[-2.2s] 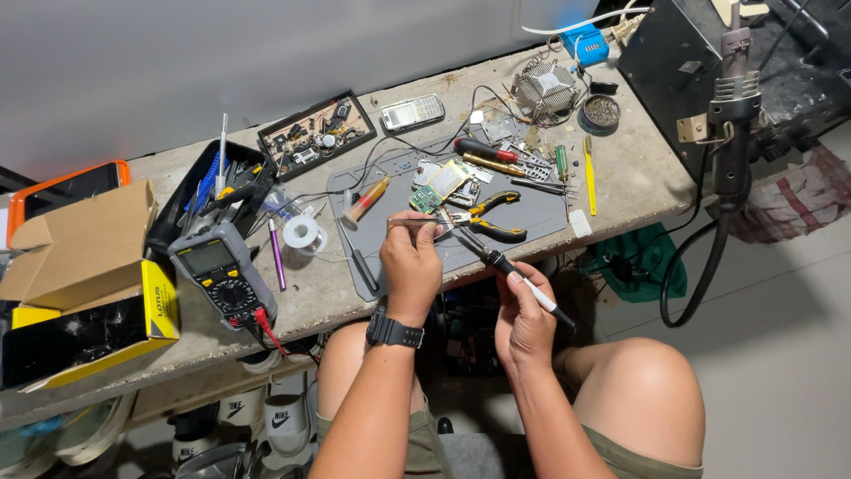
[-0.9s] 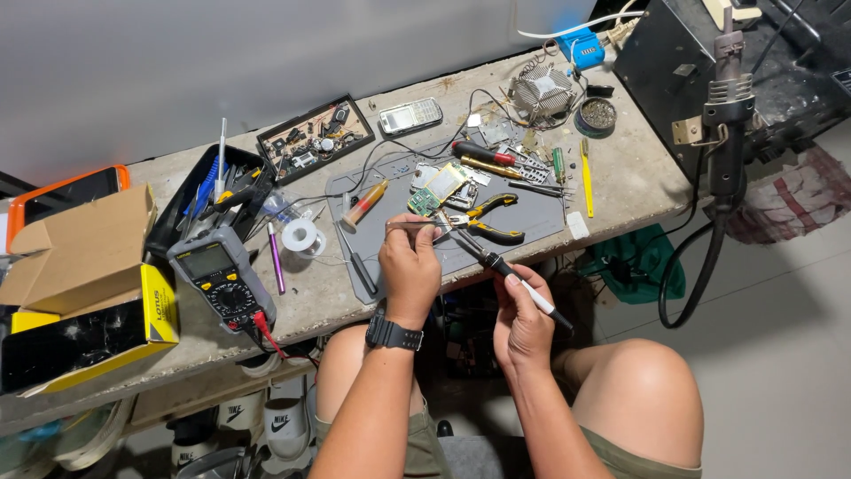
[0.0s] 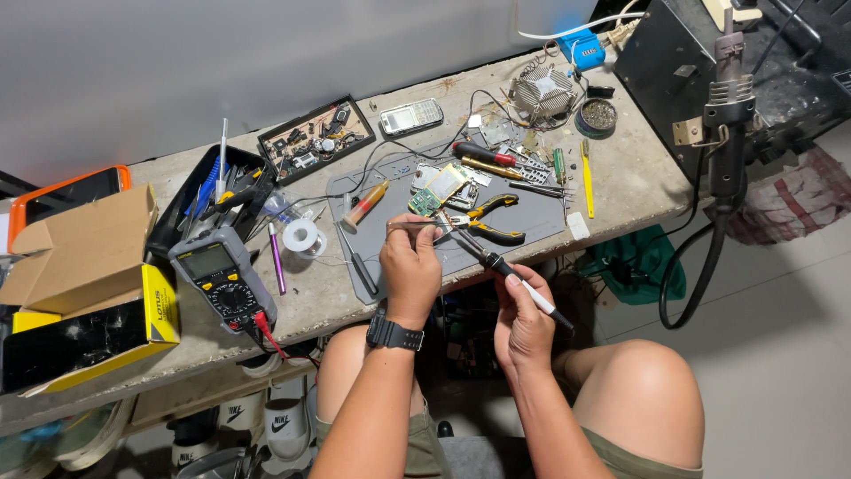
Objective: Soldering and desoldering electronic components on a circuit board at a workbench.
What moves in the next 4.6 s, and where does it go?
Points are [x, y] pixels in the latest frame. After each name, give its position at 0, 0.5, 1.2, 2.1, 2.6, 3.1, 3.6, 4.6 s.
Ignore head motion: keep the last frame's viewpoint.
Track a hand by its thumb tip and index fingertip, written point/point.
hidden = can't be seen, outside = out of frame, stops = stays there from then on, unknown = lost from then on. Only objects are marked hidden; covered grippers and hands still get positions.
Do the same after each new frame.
left hand: [428, 225]/[423, 224] [429, 224]/[423, 224] [425, 224]/[419, 223] [431, 224]/[422, 221] [441, 223]/[433, 220] stops
right hand: [510, 276]/[518, 268] [509, 275]/[517, 267] [597, 266]/[593, 264] [621, 229]/[641, 224] [563, 115]/[570, 102] [565, 117]/[573, 100] [570, 97]/[581, 91] [561, 119]/[564, 100]

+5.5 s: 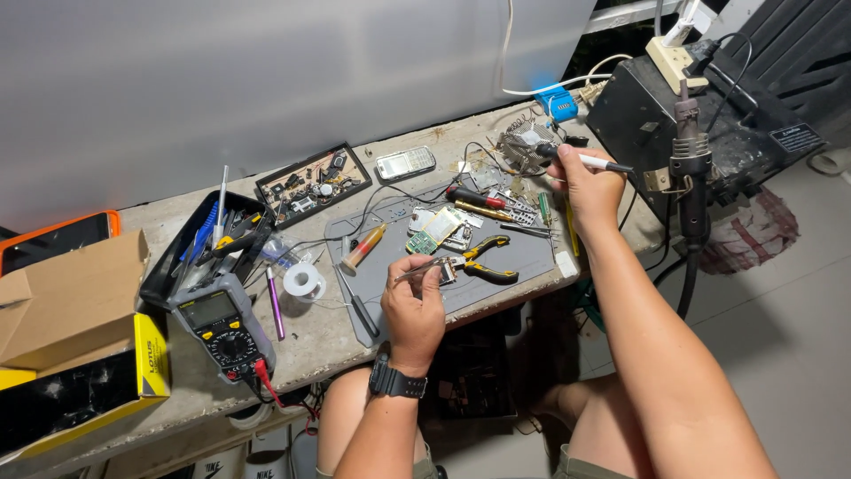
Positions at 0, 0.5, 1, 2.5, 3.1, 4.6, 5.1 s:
metal tweezers: [419, 270] [420, 268] [414, 271] [329, 304] [381, 264] [372, 280] [372, 280]
left hand: [430, 265]/[422, 262] [431, 264]/[423, 261] [432, 268]/[421, 263] [355, 317]/[347, 323] [392, 283]/[386, 285] [391, 293]/[380, 300] [391, 292]/[380, 299]
right hand: [560, 147]/[565, 152] [565, 143]/[568, 152] [608, 174]/[617, 170] [528, 289]/[526, 284] [503, 294]/[505, 284] [482, 299]/[488, 289] [481, 299]/[487, 289]

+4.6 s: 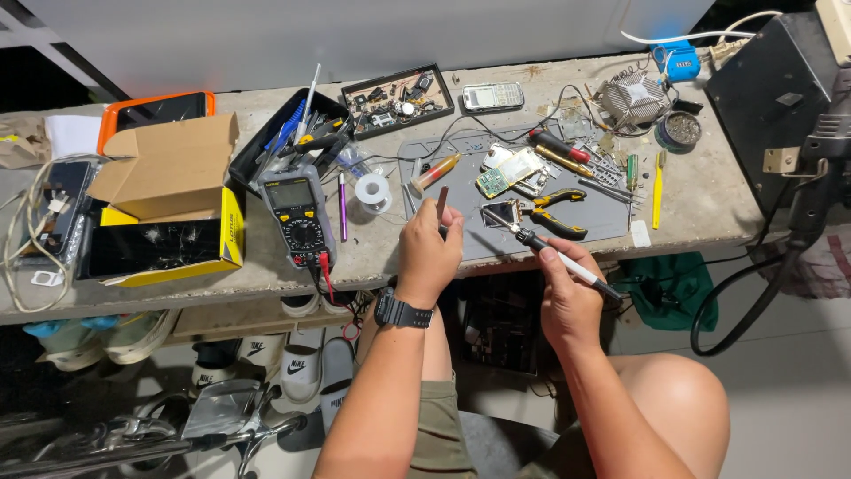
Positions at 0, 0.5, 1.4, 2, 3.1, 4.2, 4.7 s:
metal tweezers: [441, 205] [442, 205] [442, 205] [439, 206] [484, 221] stops
left hand: [457, 222]/[446, 226] [457, 221]/[446, 225] [457, 220]/[446, 225] [457, 218]/[446, 225] [499, 220]/[495, 215] stops
right hand: [547, 247]/[554, 240] [546, 247]/[554, 239] [545, 245]/[553, 238] [581, 265]/[572, 278] [571, 279]/[571, 272] stops

